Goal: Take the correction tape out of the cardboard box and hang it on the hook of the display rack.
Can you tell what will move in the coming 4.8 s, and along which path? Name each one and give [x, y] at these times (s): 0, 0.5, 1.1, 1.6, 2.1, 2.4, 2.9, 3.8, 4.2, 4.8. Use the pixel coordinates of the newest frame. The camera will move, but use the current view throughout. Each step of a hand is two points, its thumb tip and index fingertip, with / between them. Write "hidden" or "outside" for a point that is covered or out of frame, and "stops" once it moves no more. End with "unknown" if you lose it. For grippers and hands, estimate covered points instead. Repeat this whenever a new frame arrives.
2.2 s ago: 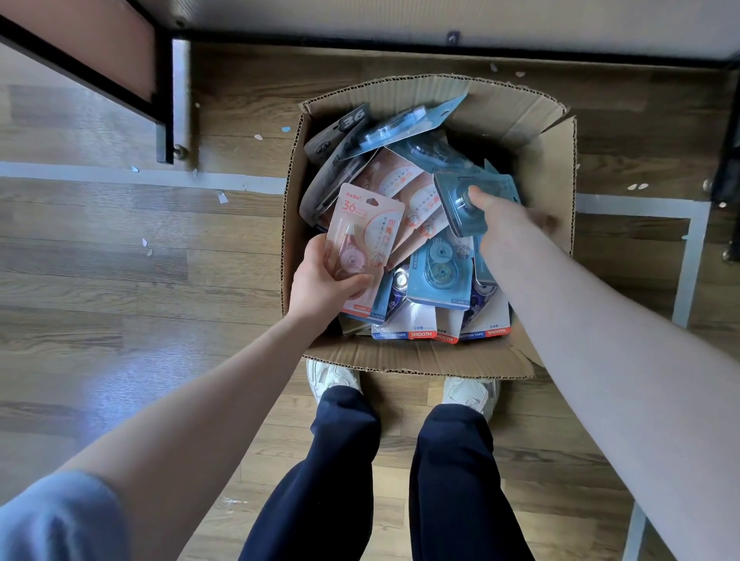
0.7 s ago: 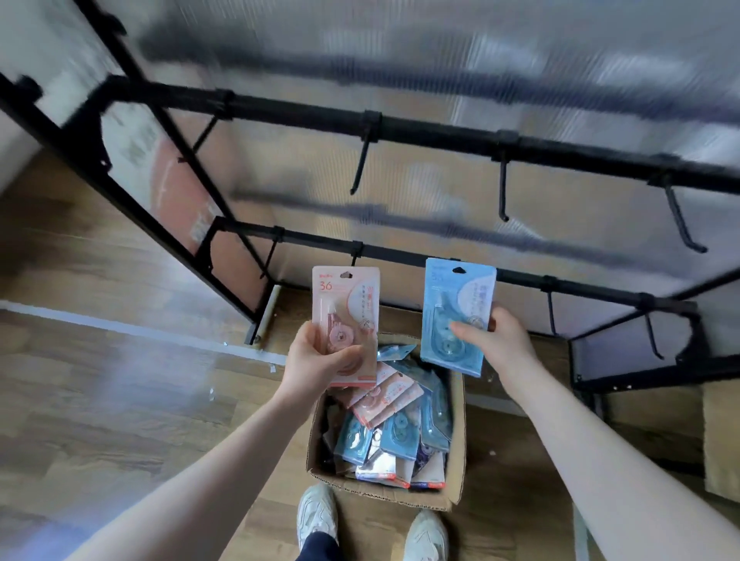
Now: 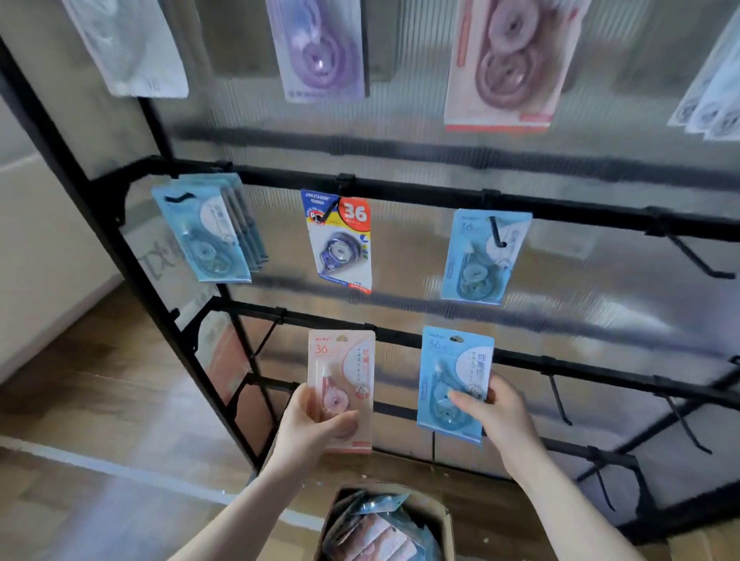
pink correction tape pack: [341, 390] [356, 338] [370, 332] [371, 324] [376, 306] [374, 307] [418, 304] [717, 341] [705, 333] [699, 340]
blue correction tape pack: [454, 383] [504, 316] [505, 300] [494, 276] [493, 269] [487, 261] stops
left hand: [359, 423]/[336, 396] [377, 379]/[351, 356] [390, 375]/[364, 347] [391, 362]/[362, 338] [390, 338]/[365, 311] [387, 339]/[364, 311] [433, 346]/[407, 314] outside/[694, 342] [739, 370]/[684, 336] [724, 376]/[681, 350]
right hand: [448, 393]/[457, 374] [498, 327]/[510, 310] [513, 293]/[506, 290] [502, 270]/[497, 278] [503, 260]/[502, 272] [529, 278]/[534, 279] [654, 357]/[650, 357] outside outside outside

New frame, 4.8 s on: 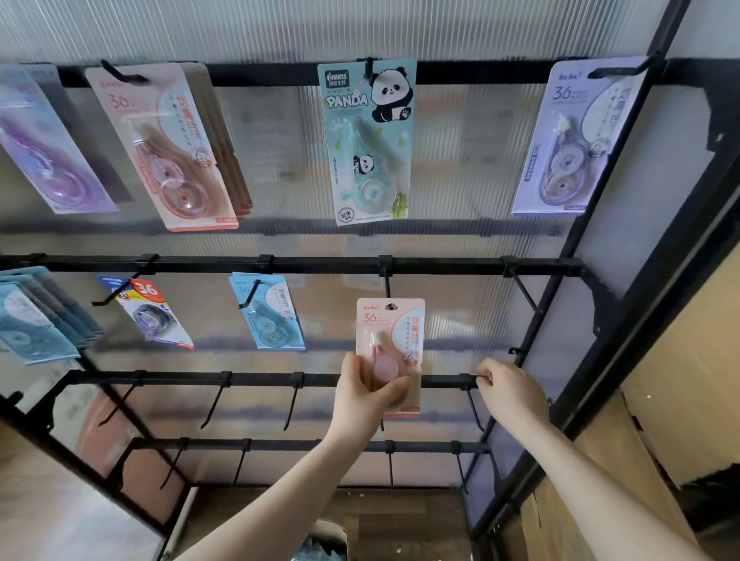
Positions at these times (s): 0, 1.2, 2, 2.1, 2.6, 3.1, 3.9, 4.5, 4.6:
pink correction tape pack: [388, 355] [383, 310] [392, 303] [392, 303] [392, 303] hidden hidden hidden hidden
left hand: [405, 379]/[381, 364] [380, 331]/[350, 321] [248, 431]/[230, 404] [230, 442]/[212, 413] [157, 495]/[151, 472] outside/[189, 543] outside outside outside
right hand: [484, 370]/[481, 367] [478, 376]/[476, 369] [360, 390]/[361, 372] [337, 395]/[340, 375] [274, 456]/[285, 432] [294, 547]/[304, 517] outside outside outside

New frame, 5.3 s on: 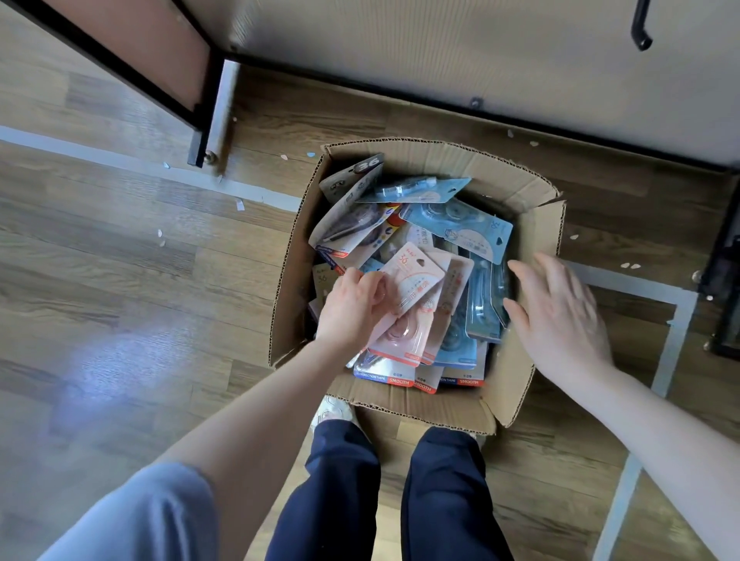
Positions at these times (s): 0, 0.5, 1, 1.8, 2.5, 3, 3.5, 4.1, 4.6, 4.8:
pink correction tape pack: [399, 287] [389, 295] [359, 302] [346, 300] [345, 306] [341, 281] [340, 230] outside hidden hidden
pink correction tape pack: [449, 301] [449, 301] [449, 301] [449, 301] [409, 298] [444, 284] hidden hidden hidden hidden
left hand: [389, 301]/[376, 279] [400, 315]/[362, 282] [375, 314]/[330, 304] [363, 305]/[320, 274] [363, 315]/[321, 281] [360, 296]/[313, 286] [363, 251]/[294, 235] unknown
right hand: [513, 304]/[519, 267] [507, 301]/[513, 265] [493, 288]/[500, 251] [453, 283]/[476, 270] [433, 286]/[454, 281] [462, 282]/[465, 268] [549, 206]/[563, 197] unknown

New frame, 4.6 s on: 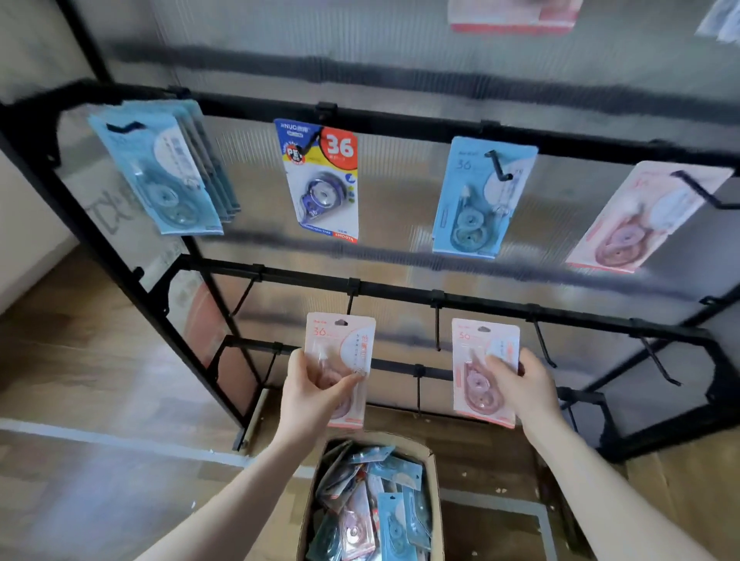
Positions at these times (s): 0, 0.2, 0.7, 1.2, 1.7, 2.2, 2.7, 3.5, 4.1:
pink correction tape pack: [336, 369] [344, 360] [398, 321] [548, 290] [614, 284] [577, 261] [590, 255] [687, 234] [733, 267]
pink correction tape pack: [484, 371] [504, 350] [602, 313] outside outside [706, 272] [676, 249] [671, 195] [671, 195]
left hand: [360, 375]/[322, 371] [369, 370]/[329, 363] [427, 336]/[374, 321] [569, 305]/[513, 286] [635, 296]/[565, 278] [596, 278]/[532, 257] [601, 273]/[549, 253] [699, 259]/[625, 244] outside/[673, 267]
right hand: [491, 354]/[494, 351] [509, 331]/[512, 327] [608, 282]/[614, 277] outside outside [730, 224]/[708, 232] [697, 210]/[694, 230] outside outside

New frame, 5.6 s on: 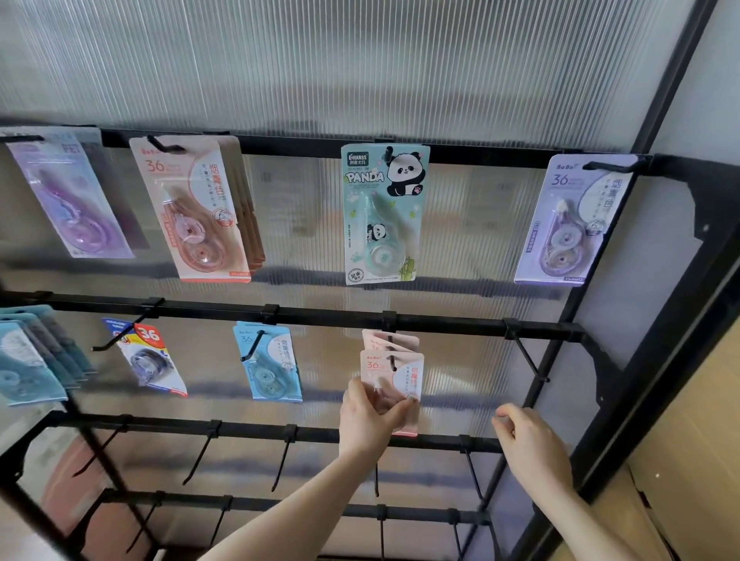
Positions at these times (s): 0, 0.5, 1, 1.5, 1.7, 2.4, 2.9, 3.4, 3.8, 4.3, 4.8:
left hand: [412, 401]/[376, 384] [363, 413]/[323, 378] [275, 461]/[234, 419] [181, 512]/[148, 466] [156, 533]/[134, 481] outside outside outside outside outside outside
right hand: [495, 417]/[496, 411] [456, 411]/[457, 385] [376, 455]/[379, 433] [289, 507]/[299, 470] [263, 520]/[277, 484] outside outside outside outside outside outside

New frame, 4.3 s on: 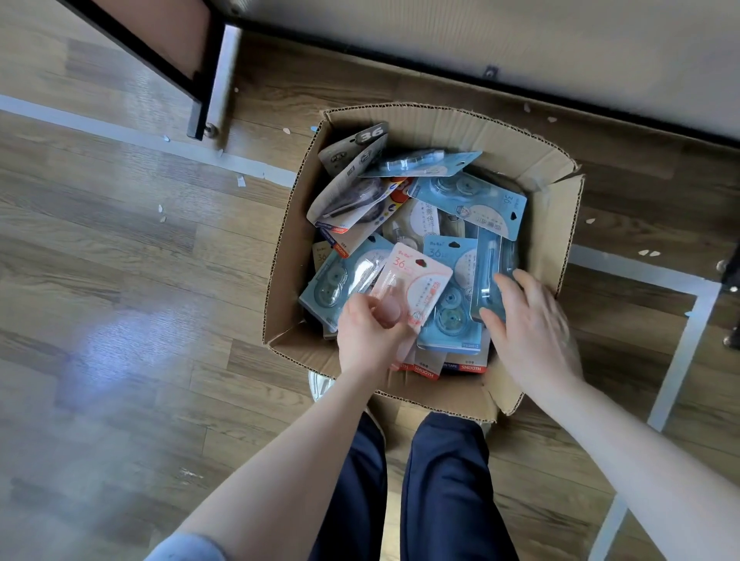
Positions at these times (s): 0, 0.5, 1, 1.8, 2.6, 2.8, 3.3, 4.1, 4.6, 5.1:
pink correction tape pack: [402, 298] [385, 308] [361, 298] [345, 298] [333, 290] [332, 294] [312, 237] hidden hidden hidden
blue correction tape pack: [453, 294] [453, 294] [449, 292] [456, 326] [443, 328] [445, 332] [498, 253] hidden hidden hidden
left hand: [408, 319]/[379, 306] [399, 330]/[367, 317] [378, 318]/[348, 307] [365, 314]/[334, 302] [355, 307]/[322, 294] [354, 309]/[323, 298] [346, 276]/[300, 249] unknown
right hand: [485, 310]/[500, 276] [478, 297]/[492, 264] [438, 289]/[454, 225] [459, 310]/[466, 272] [446, 320]/[451, 299] [445, 326]/[446, 306] [501, 242]/[514, 217] unknown

